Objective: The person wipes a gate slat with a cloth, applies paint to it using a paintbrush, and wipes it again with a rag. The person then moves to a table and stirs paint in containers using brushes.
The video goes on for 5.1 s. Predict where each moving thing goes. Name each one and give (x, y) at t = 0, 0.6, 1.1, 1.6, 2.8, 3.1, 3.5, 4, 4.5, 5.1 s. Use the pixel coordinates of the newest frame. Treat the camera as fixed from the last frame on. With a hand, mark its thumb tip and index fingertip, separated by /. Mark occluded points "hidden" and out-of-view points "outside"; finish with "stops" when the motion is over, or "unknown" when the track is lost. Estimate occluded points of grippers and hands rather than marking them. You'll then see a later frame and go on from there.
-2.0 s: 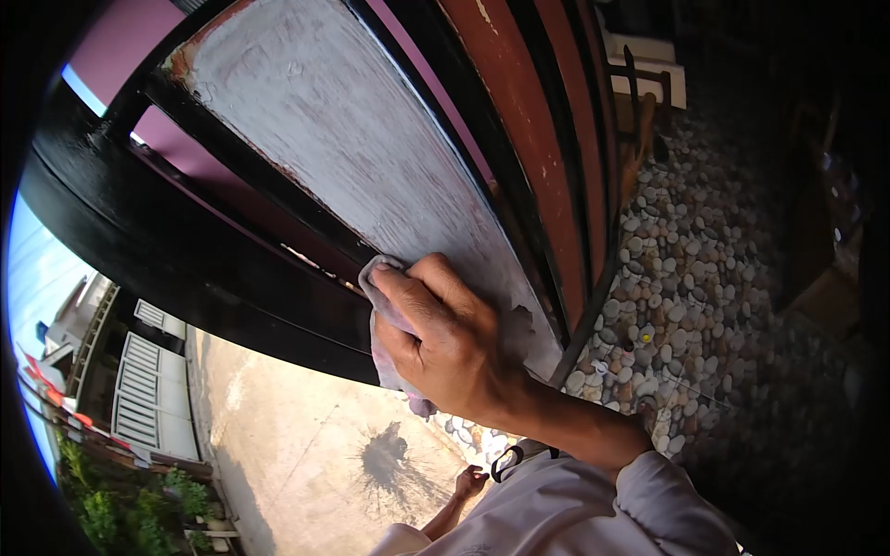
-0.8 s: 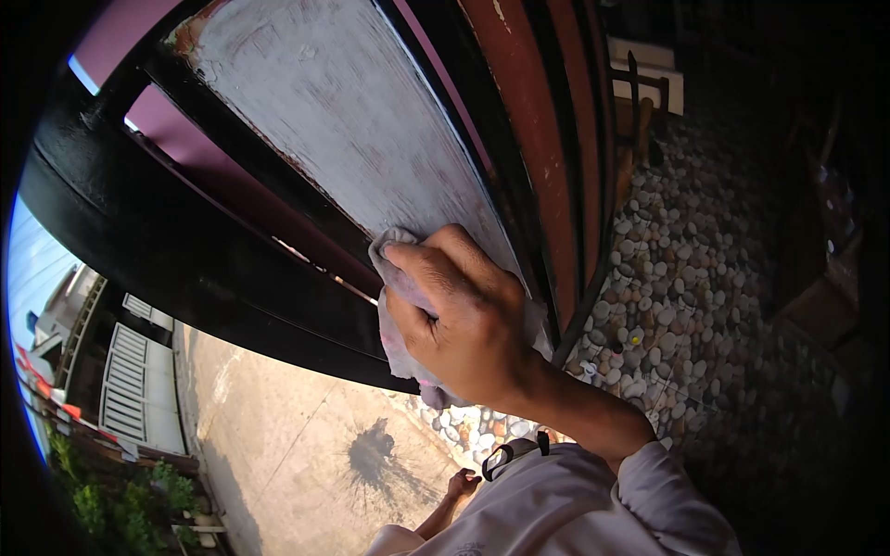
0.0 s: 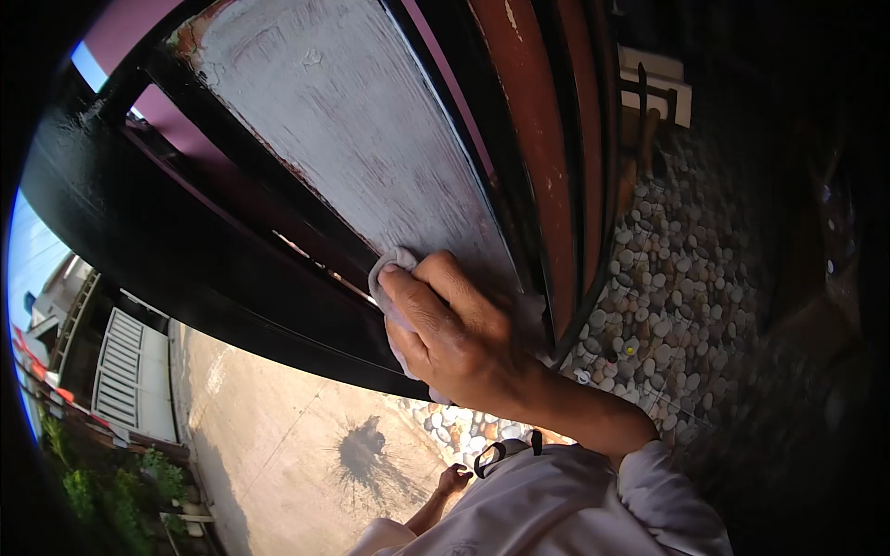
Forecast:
pale purple cloth rag: (392, 295) (635, 384) (671, 378) (678, 393) (687, 369) (686, 360) (670, 387) (663, 379) stops
paint-covered paintbrush: (590, 379) (590, 379) (590, 379) (590, 379) (590, 379) (590, 379) (590, 379) (590, 379) (588, 377) (624, 363)
left hand: (473, 473)/(465, 469) (483, 428)/(447, 417) (504, 503)/(489, 492) (499, 504)/(495, 511) (574, 472)/(564, 478) (556, 484)/(543, 478) (534, 449)/(530, 445) (584, 398)/(574, 393) (591, 381)/(581, 376) (599, 371)/(590, 360)
right hand: (402, 317)/(389, 282) (650, 335)/(651, 327) (693, 337)/(695, 335) (697, 357)/(701, 354) (714, 308)/(716, 307) (710, 316)/(709, 314) (689, 341)/(693, 341) (616, 384)/(621, 376) (595, 383)/(596, 379) (634, 373)/(633, 365)

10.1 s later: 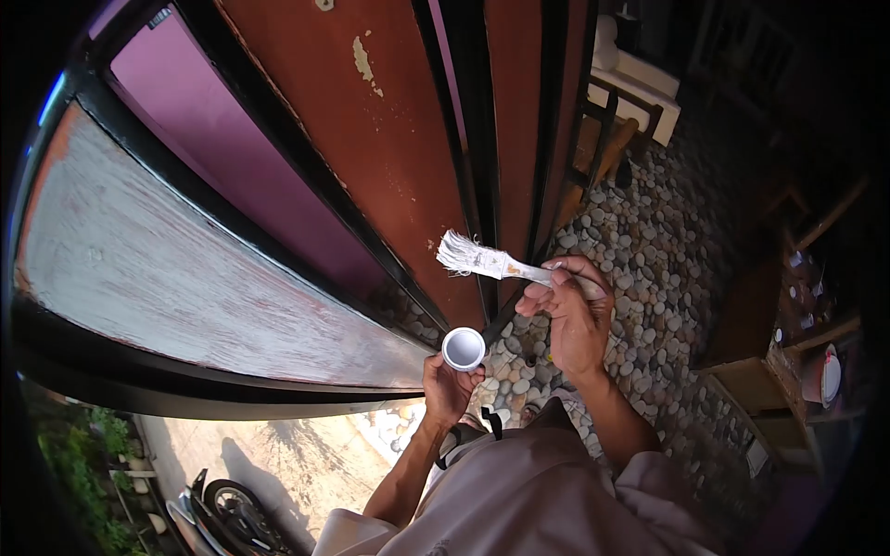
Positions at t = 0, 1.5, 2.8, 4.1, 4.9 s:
paint-covered paintbrush: (512, 268) (410, 20) (474, 257) (364, 68) (339, 27)
small white paint cup: (463, 349) (428, 384) (436, 388) stops
left hand: (439, 352)/(469, 344) (407, 389)/(437, 376) (413, 398)/(443, 379) stops
right hand: (559, 272)/(546, 265) (471, 137)/(470, 35) (508, 289)/(494, 266) (463, 160)/(417, 110) (429, 104)/(404, 35)

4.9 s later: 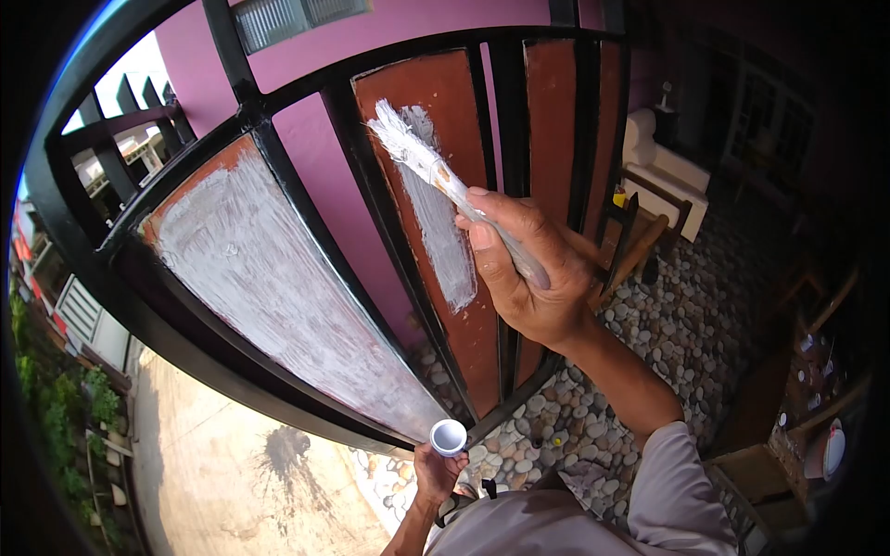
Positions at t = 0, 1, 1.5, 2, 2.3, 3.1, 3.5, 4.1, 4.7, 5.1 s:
paint-covered paintbrush: (448, 183) (471, 320) (472, 308) (484, 328) (471, 275) (497, 312) (485, 170) (499, 212) (501, 340) (514, 147)
small white paint cup: (448, 438) (447, 436) (451, 438) (452, 439) (454, 439) (454, 437) (455, 439) (462, 438) stops
left hand: (427, 440)/(454, 433) (427, 438)/(452, 432) (429, 438)/(455, 431) (433, 438)/(457, 433) (432, 438)/(457, 432) (433, 437)/(457, 431) (433, 439)/(459, 433) (443, 438)/(466, 433) (443, 439)/(467, 434) (448, 439)/(474, 434)
right hand: (485, 234)/(478, 198) (498, 346)/(491, 330) (496, 337)/(492, 319) (492, 332)/(489, 326) (485, 281)/(485, 276) (512, 322)/(508, 312) (520, 230)/(505, 201) (527, 242)/(514, 220) (527, 362)/(512, 348) (548, 195)/(535, 159)

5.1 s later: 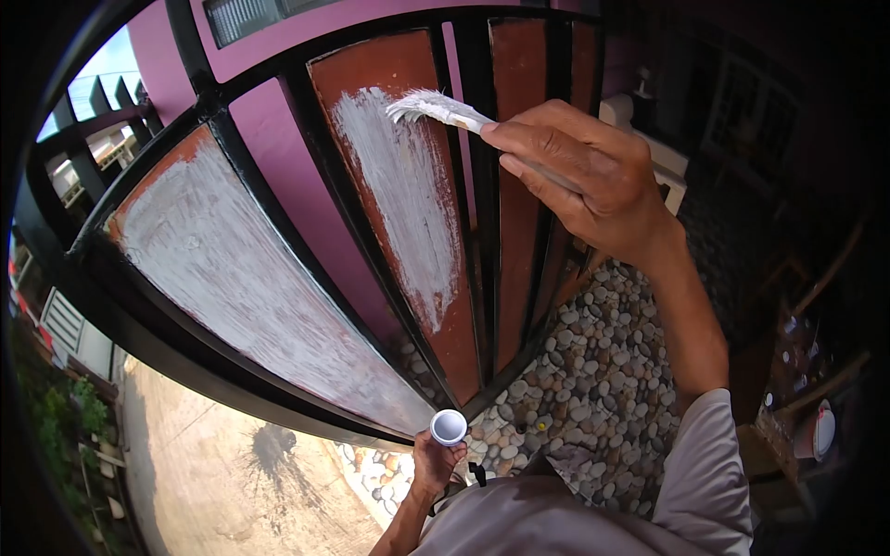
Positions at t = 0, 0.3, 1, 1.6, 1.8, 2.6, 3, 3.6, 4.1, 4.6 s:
paint-covered paintbrush: (473, 122) (462, 289) (456, 324) (509, 381) (495, 392) (479, 398) (483, 396) (493, 392) (501, 369) (490, 362)
small white paint cup: (448, 428) (446, 429) (433, 432) (451, 412) (459, 406) (468, 408) (463, 405) (466, 401) (445, 405) (425, 415)
left hand: (427, 428)/(453, 422) (426, 429)/(450, 423) (413, 431)/(437, 425) (430, 408)/(454, 405) (438, 402)/(462, 399) (448, 402)/(468, 399) (445, 402)/(466, 399) (447, 399)/(470, 396) (431, 403)/(454, 400) (413, 413)/(434, 409)
right hand: (511, 171)/(494, 132) (500, 321)/(474, 302) (487, 359)/(467, 345) (526, 386)/(527, 378) (512, 394)/(514, 387) (475, 398)/(481, 396) (486, 392)/(493, 391) (505, 383)/(506, 384) (525, 367)/(522, 365) (507, 367)/(505, 366)

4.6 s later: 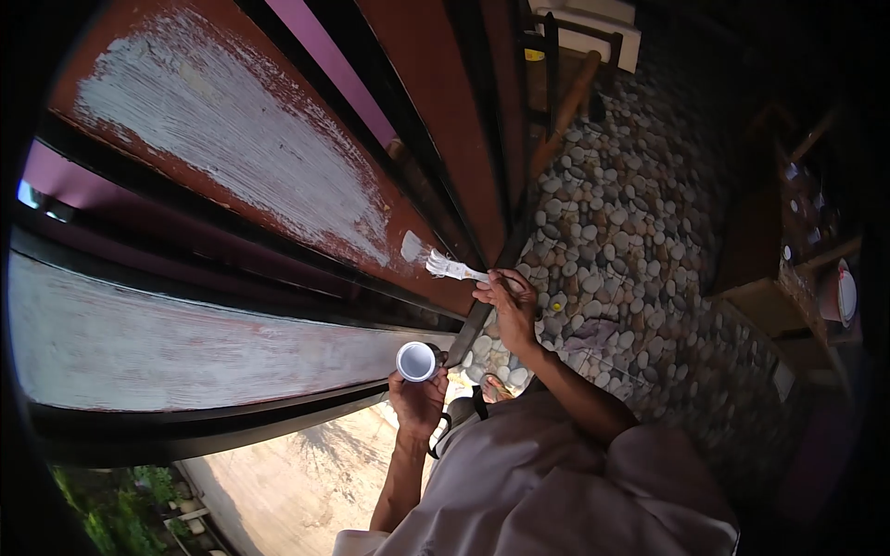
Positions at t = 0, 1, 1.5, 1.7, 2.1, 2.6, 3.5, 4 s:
paint-covered paintbrush: (470, 274) (477, 272) (437, 199) (433, 179) (463, 262) (431, 211) (425, 187) (460, 274)
left hand: (401, 365)/(424, 351) (402, 373)/(426, 356) (405, 377)/(429, 361) stops
right hand: (492, 274)/(490, 272) (491, 267)/(489, 267) (464, 194)/(455, 192) (475, 181)/(459, 177) (492, 275)/(487, 260) (463, 241)/(460, 219) (463, 218)/(457, 194) (468, 282)/(467, 273)

